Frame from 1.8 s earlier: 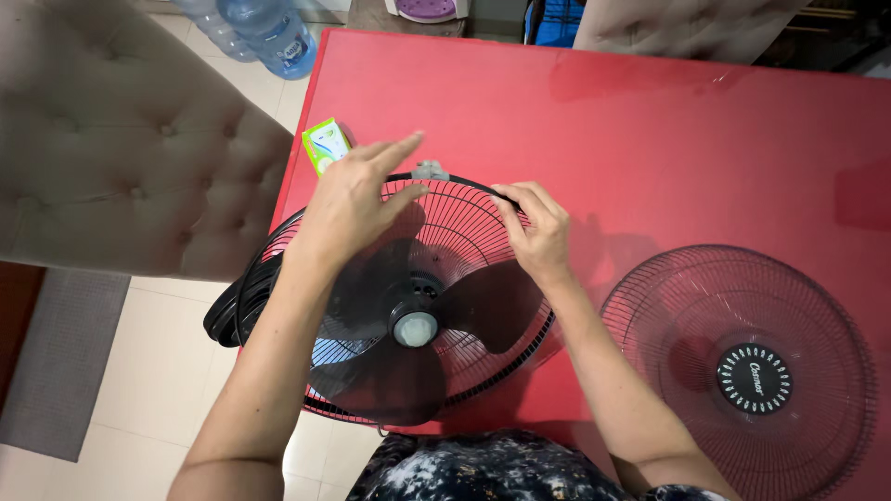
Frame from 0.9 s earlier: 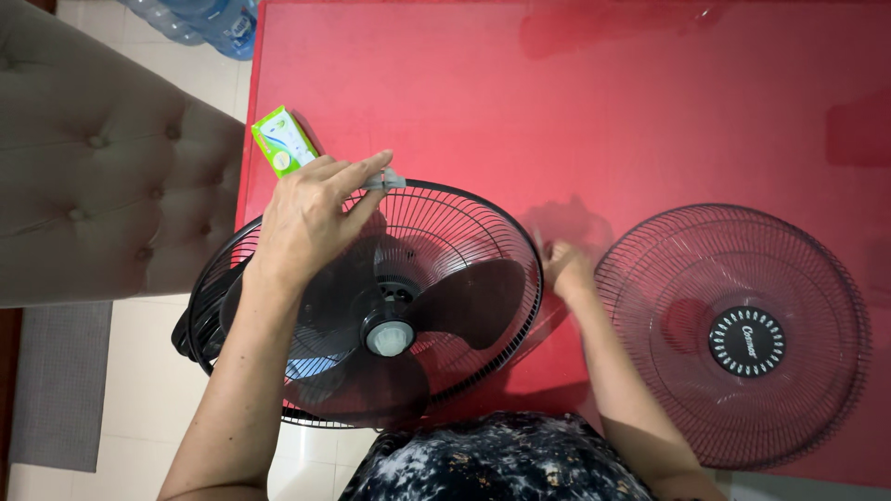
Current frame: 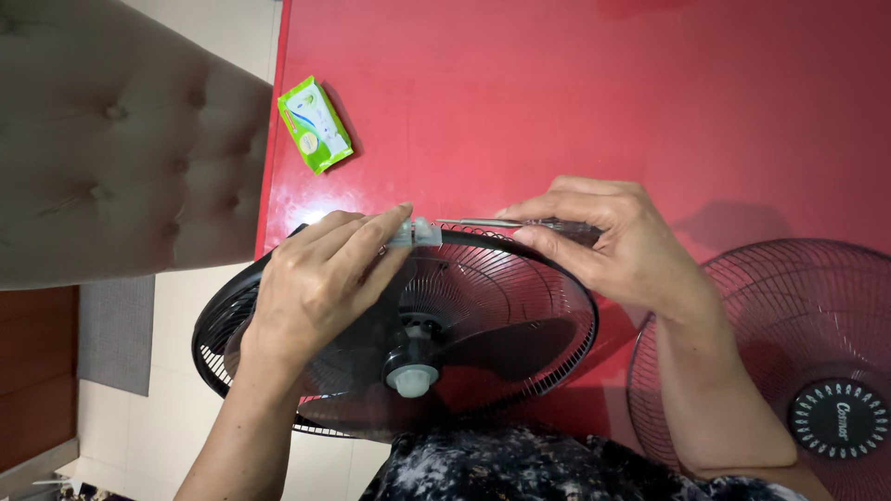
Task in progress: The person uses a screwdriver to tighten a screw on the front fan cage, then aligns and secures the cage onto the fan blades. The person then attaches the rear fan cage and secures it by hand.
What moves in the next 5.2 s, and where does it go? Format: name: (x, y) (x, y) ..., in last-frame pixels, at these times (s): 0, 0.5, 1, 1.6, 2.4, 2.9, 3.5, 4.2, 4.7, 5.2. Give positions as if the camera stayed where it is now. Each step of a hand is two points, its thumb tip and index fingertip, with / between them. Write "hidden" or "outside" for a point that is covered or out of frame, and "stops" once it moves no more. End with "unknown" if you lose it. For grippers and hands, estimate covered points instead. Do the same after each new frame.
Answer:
clear-handled screwdriver: (526, 224) (530, 226) (524, 224) (524, 223) (498, 228) (508, 229) (504, 235) (502, 246) (519, 254) (515, 255)
black fan cage rim ring with clip: (395, 331) (394, 322) (391, 322) (390, 322) (386, 322) (383, 325) (375, 332) (372, 336) (373, 341) (373, 344)
black electric fan with blades and rear cage: (411, 362) (407, 354) (404, 355) (403, 357) (401, 357) (398, 359) (391, 366) (385, 367) stops
left hand: (401, 244)/(401, 205) (410, 240)/(411, 199) (411, 240)/(410, 200) (411, 244)/(411, 201) (407, 244)/(409, 195) (422, 269)/(413, 208) (431, 263)/(413, 230) (431, 267)/(412, 234) (434, 270)/(416, 242) (430, 273)/(414, 244)
right hand: (522, 237)/(505, 215) (523, 238)/(506, 214) (520, 237)/(504, 215) (522, 237)/(503, 215) (507, 240)/(501, 219) (510, 240)/(511, 213) (509, 246)/(514, 230) (505, 255)/(510, 240) (507, 272)/(505, 252) (503, 277)/(496, 257)

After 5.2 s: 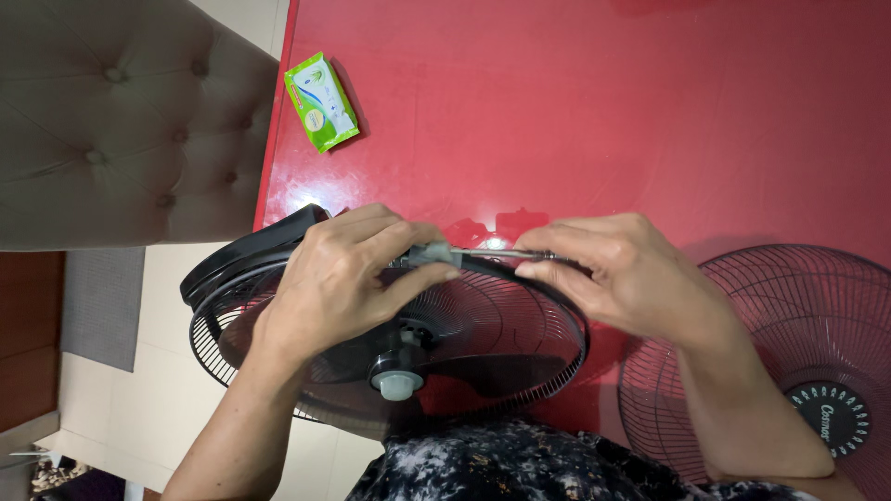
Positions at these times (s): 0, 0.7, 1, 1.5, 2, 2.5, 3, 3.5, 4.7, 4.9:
clear-handled screwdriver: (532, 255) (477, 306) (460, 336) (433, 368) (404, 413) (386, 442) (386, 456) (381, 457) (411, 416) (399, 403)
black fan cage rim ring with clip: (390, 341) (387, 372) (386, 393) (388, 418) (395, 444) (405, 447) (404, 455) (400, 461) stops
black electric fan with blades and rear cage: (397, 369) (425, 380) stops
left hand: (449, 271)/(434, 241) (356, 307)/(349, 270) (349, 327)/(340, 291) (333, 356)/(321, 322) (322, 376)/(312, 341) (312, 385)/(303, 351) (314, 388)/(301, 358) (312, 401)/(301, 367) (342, 411)/(338, 374) (348, 405)/(343, 369)
right hand: (521, 277)/(514, 256) (483, 324)/(459, 284) (466, 350)/(437, 312) (438, 384)/(407, 349) (415, 429)/(377, 392) (398, 460)/(365, 423) (392, 474)/(357, 438) (391, 475)/(355, 442) (424, 437)/(421, 409) (435, 429)/(418, 404)

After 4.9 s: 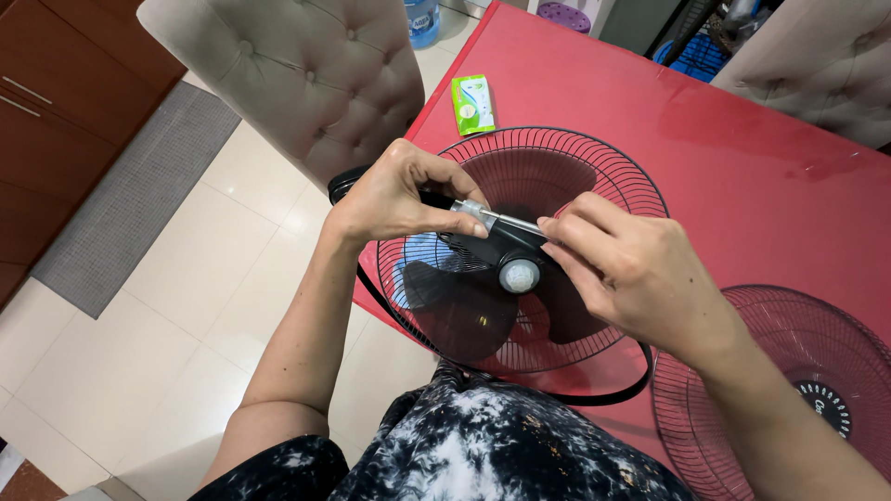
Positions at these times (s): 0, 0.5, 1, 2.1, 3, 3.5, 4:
clear-handled screwdriver: (532, 227) (551, 227) (565, 230) (570, 215) (580, 217) (584, 221) (583, 225)
black fan cage rim ring with clip: (497, 299) (492, 295) (486, 292) (481, 291) (476, 284) (480, 286) (492, 291)
left hand: (479, 233)/(481, 211) (492, 232)/(489, 211) (495, 225)/(490, 204) (508, 226)/(500, 204) (510, 214)/(502, 193) (510, 216)/(504, 194) (494, 218)/(494, 199)
right hand: (551, 254)/(548, 229) (559, 233)/(562, 230) (562, 251)/(569, 221) (576, 220)/(575, 216) (571, 231)/(589, 212) (580, 235)/(591, 219) (588, 241)/(598, 221)

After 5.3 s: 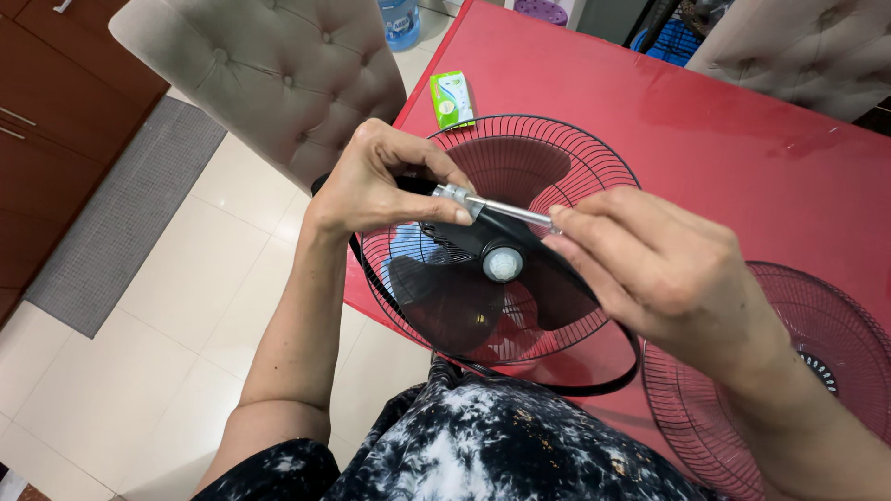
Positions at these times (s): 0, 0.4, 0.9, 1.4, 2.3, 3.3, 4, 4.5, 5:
clear-handled screwdriver: (540, 220) (550, 222) (555, 222) (559, 220) (563, 212) (577, 205) (624, 241) (645, 257) (645, 257)
black fan cage rim ring with clip: (493, 288) (494, 287) (493, 285) (489, 283) (491, 282) (498, 281) (517, 249) (538, 234) (494, 218)
left hand: (462, 219)/(464, 193) (470, 222)/(468, 196) (477, 213)/(474, 192) (484, 210)/(479, 190) (490, 209)/(483, 186) (509, 204)/(503, 186) (555, 172)/(558, 145) (586, 149)/(580, 121) (630, 115)/(619, 94)
right hand: (556, 243)/(559, 218) (558, 237)/(569, 220) (554, 235)/(574, 224) (549, 242)/(561, 213) (560, 220)/(571, 216) (593, 209)/(574, 206) (624, 238)/(634, 231) (699, 199)/(674, 191) (678, 214)/(679, 188)

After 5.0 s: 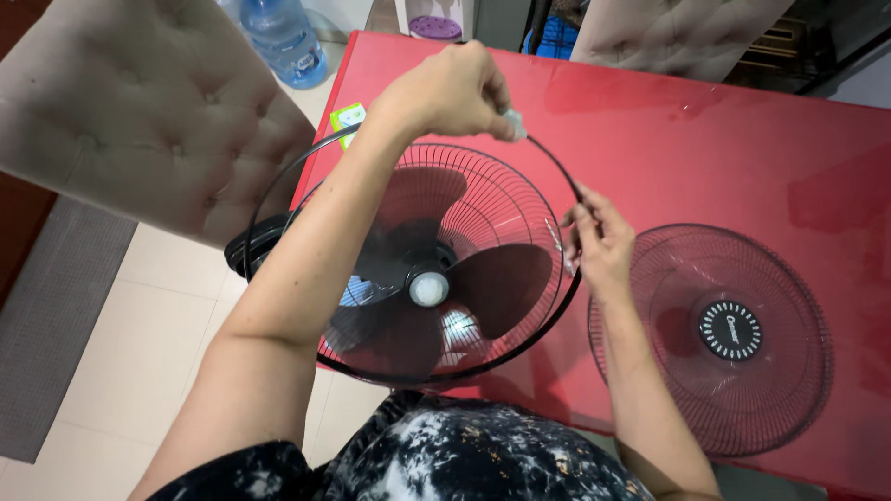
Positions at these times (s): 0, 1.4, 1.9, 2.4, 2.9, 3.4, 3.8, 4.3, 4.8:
black fan cage rim ring with clip: (414, 248) (436, 268) (439, 270) (442, 269) (449, 268) (450, 232) (473, 228) (472, 227) (480, 222)
black electric fan with blades and rear cage: (427, 285) (427, 285) (427, 285) (441, 288) (448, 288) (456, 258) (476, 247) (476, 243) (476, 236)
left hand: (507, 137)/(496, 118) (264, 236)/(264, 212) (301, 232)/(303, 207) (311, 223)/(314, 201) (317, 227)/(309, 199) (330, 336)/(320, 325) (407, 352)/(403, 348) (422, 349)/(416, 349) (427, 342)/(423, 342)
right hand: (580, 212)/(577, 188) (591, 221)/(588, 205) (571, 242)/(572, 228) (570, 249)/(570, 233) (576, 270)/(585, 244) (556, 327)/(562, 312) (542, 336)/(542, 331) (530, 331)/(533, 331) (520, 332)/(523, 332)

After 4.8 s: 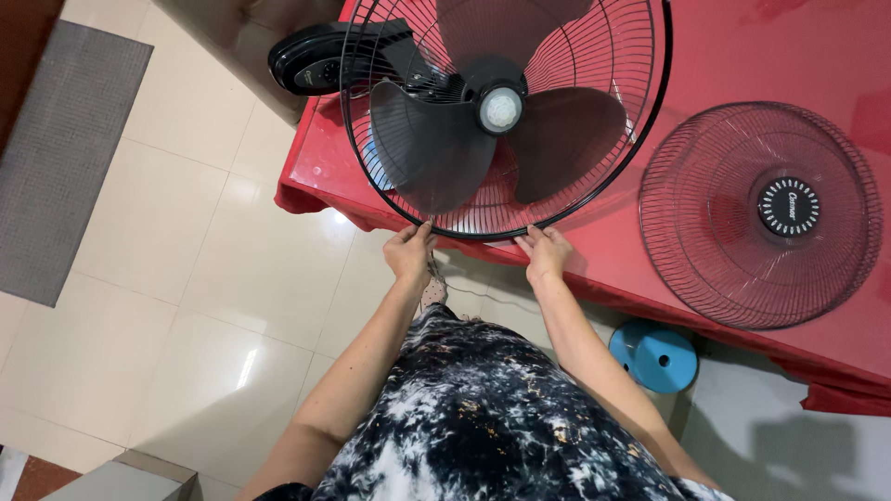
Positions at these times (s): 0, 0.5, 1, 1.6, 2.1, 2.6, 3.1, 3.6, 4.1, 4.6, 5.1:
black fan cage rim ring with clip: (505, 89) (495, 94) (493, 95) (489, 97) (488, 92) (495, 116) (494, 123) (485, 138) (466, 140) (478, 130) (482, 131)
black electric fan with blades and rear cage: (498, 110) (492, 115) (490, 116) (489, 124) (494, 127) (499, 146) (494, 148) (484, 166) (470, 168) stops
left hand: (427, 224)/(424, 225) (423, 225)/(421, 225) (417, 223)/(403, 214) (338, 158)/(320, 136) (323, 128)/(315, 112) (327, 106)/(318, 89) (315, 86)/(313, 77) (305, 104)/(299, 87) (292, 105)/(287, 89) (302, 91)/(294, 99) (309, 93)/(300, 93)
right hand: (531, 227)/(535, 228) (545, 224)/(551, 218) (552, 218)/(558, 211) (612, 178)/(605, 177) (641, 148)/(638, 142) (654, 134)/(649, 132) (659, 125)/(656, 127) (653, 142)/(652, 145) (644, 146)/(645, 150) (647, 145)/(643, 153) (645, 149)/(639, 161)

